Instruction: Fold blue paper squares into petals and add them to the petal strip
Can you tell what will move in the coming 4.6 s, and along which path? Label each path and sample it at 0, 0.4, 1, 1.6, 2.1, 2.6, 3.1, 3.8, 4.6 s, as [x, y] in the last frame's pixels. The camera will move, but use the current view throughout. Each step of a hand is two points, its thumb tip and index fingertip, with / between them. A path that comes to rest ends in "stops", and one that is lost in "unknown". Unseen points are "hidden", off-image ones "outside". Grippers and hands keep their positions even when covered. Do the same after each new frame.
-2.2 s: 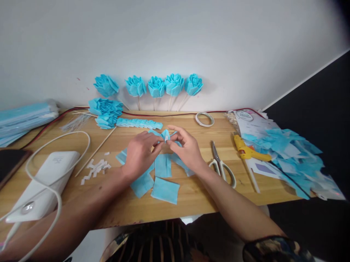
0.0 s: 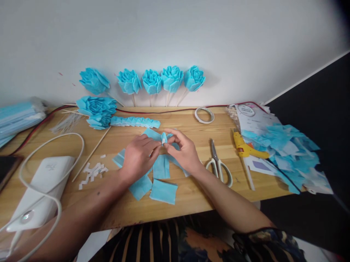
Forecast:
folded blue paper petal: [164, 138] [163, 138] [166, 135] [165, 137] [164, 137] [164, 137] [162, 139] [161, 141] [158, 146]
left hand: [159, 145]/[160, 150] [156, 144]/[159, 149] [111, 133]/[114, 136] [97, 158]/[94, 162] [91, 161]/[101, 158] [86, 156]/[98, 144] [91, 158]/[102, 147] [157, 137]/[156, 145] [152, 143]/[153, 149]
right hand: [166, 144]/[164, 131] [166, 145]/[163, 130] [169, 140]/[169, 127] [167, 141]/[167, 130] [166, 142]/[166, 132] [167, 142]/[166, 133] [165, 144]/[164, 134] [164, 147]/[162, 139] [164, 145]/[161, 148]

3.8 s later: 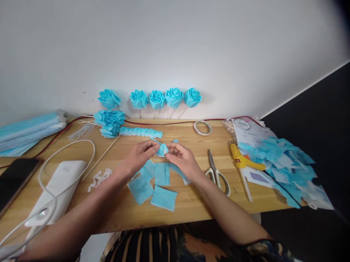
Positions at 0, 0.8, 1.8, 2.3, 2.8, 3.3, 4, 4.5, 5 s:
left hand: [160, 145]/[159, 152] [156, 151]/[156, 156] [162, 155]/[164, 155] [162, 153]/[162, 153] [162, 153]/[161, 153] [160, 153]/[162, 153] [157, 151]/[159, 154] [149, 145]/[151, 148] [101, 173]/[100, 178]
right hand: [165, 155]/[164, 147] [166, 153]/[163, 156] [169, 151]/[170, 154] [167, 152]/[166, 155] [167, 154]/[166, 156] [167, 154]/[165, 157] [167, 152]/[167, 155] [170, 147]/[171, 151] [168, 149]/[169, 153]

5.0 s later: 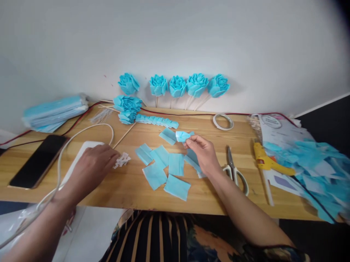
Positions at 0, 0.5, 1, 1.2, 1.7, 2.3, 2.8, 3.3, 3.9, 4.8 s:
folded blue paper petal: [183, 137] [183, 137] [178, 143] [179, 143] [180, 143] [181, 128] [194, 119] [185, 126] [180, 128] [179, 127]
left hand: [119, 155]/[118, 160] [120, 153]/[118, 155] [170, 144]/[172, 142] [173, 145]/[171, 150] [175, 144]/[169, 151] [176, 129]/[173, 136] [167, 127]/[171, 127] [165, 132]/[170, 130] [166, 131]/[170, 131] [165, 127]/[173, 126]
right hand: [187, 140]/[187, 144] [186, 140]/[186, 144] [183, 145]/[182, 148] [183, 145]/[182, 148] [188, 141]/[185, 145] [192, 128]/[187, 131] [198, 118]/[199, 123] [189, 124]/[189, 126] [182, 125]/[184, 128] [182, 126]/[182, 129]

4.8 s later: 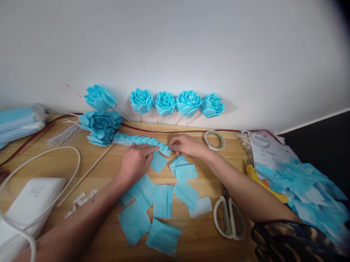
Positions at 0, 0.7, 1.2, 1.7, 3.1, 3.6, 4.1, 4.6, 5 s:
folded blue paper petal: [166, 151] [166, 152] [169, 149] [169, 149] [169, 151] [170, 155] [163, 169] [160, 170] [160, 170]
strip of blue paper petals: [140, 140] [140, 140] [140, 140] [140, 140] [144, 141] [149, 145] [146, 153] stops
left hand: [149, 151]/[159, 148] [154, 156]/[161, 153] [154, 154]/[162, 151] [154, 154]/[163, 151] [153, 156]/[163, 151] [162, 158]/[166, 164] [160, 168]/[153, 180] [156, 169]/[149, 180] [157, 171]/[150, 182]
right hand: [170, 148]/[170, 150] [170, 149]/[170, 151] [176, 145]/[172, 143] [175, 141]/[171, 141] [170, 146]/[166, 138] [172, 147]/[168, 140] [170, 158]/[166, 152] [167, 165]/[165, 152] [164, 169]/[162, 149]

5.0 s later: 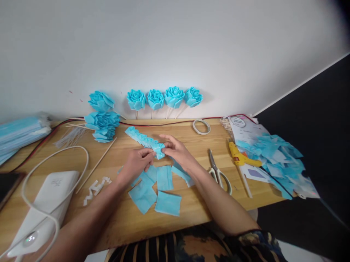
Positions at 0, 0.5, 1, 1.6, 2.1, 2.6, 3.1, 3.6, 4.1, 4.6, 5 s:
folded blue paper petal: [159, 151] [159, 150] [160, 149] [160, 149] [161, 150] [157, 143] [162, 136] [160, 138] hidden hidden hidden
strip of blue paper petals: [145, 140] [145, 140] [145, 140] [145, 140] [146, 139] [144, 138] [147, 135] [147, 138] [151, 137] stops
left hand: [157, 152]/[153, 162] [156, 150]/[151, 159] [154, 146]/[154, 160] [157, 152]/[152, 161] [159, 154]/[157, 162] [150, 152]/[156, 151] [159, 160]/[166, 157] [171, 167]/[177, 156] [167, 189]/[176, 180] [125, 145]/[130, 140] [129, 134]/[133, 129]
right hand: [162, 150]/[159, 136] [167, 147]/[164, 136] [166, 148]/[165, 135] [168, 148]/[165, 134] [166, 145]/[165, 132] [161, 136]/[158, 127] [165, 130]/[162, 122] [163, 132]/[159, 125] [177, 130]/[172, 126] [180, 150]/[172, 140] [188, 196]/[178, 187]

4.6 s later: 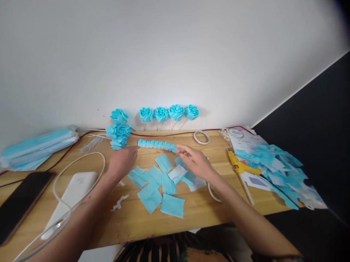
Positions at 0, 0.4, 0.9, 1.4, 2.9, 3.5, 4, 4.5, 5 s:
strip of blue paper petals: [157, 144] [159, 144] [161, 145] [161, 145] [156, 145] [148, 145] [147, 143] [151, 144] [151, 144]
left hand: [136, 151]/[140, 148] [139, 142]/[142, 139] [150, 140]/[152, 140] [159, 140]/[161, 141] [146, 155]/[149, 152] [149, 161]/[153, 160] [147, 163]/[151, 162] [148, 162]/[152, 160] [168, 177]/[174, 175]
right hand: [182, 155]/[175, 147] [190, 196]/[181, 187] [189, 204]/[181, 196] [189, 203]/[181, 195] [169, 149]/[166, 136] [148, 149]/[141, 136] [136, 144]/[133, 132] [188, 170]/[181, 161] [183, 180]/[178, 175]

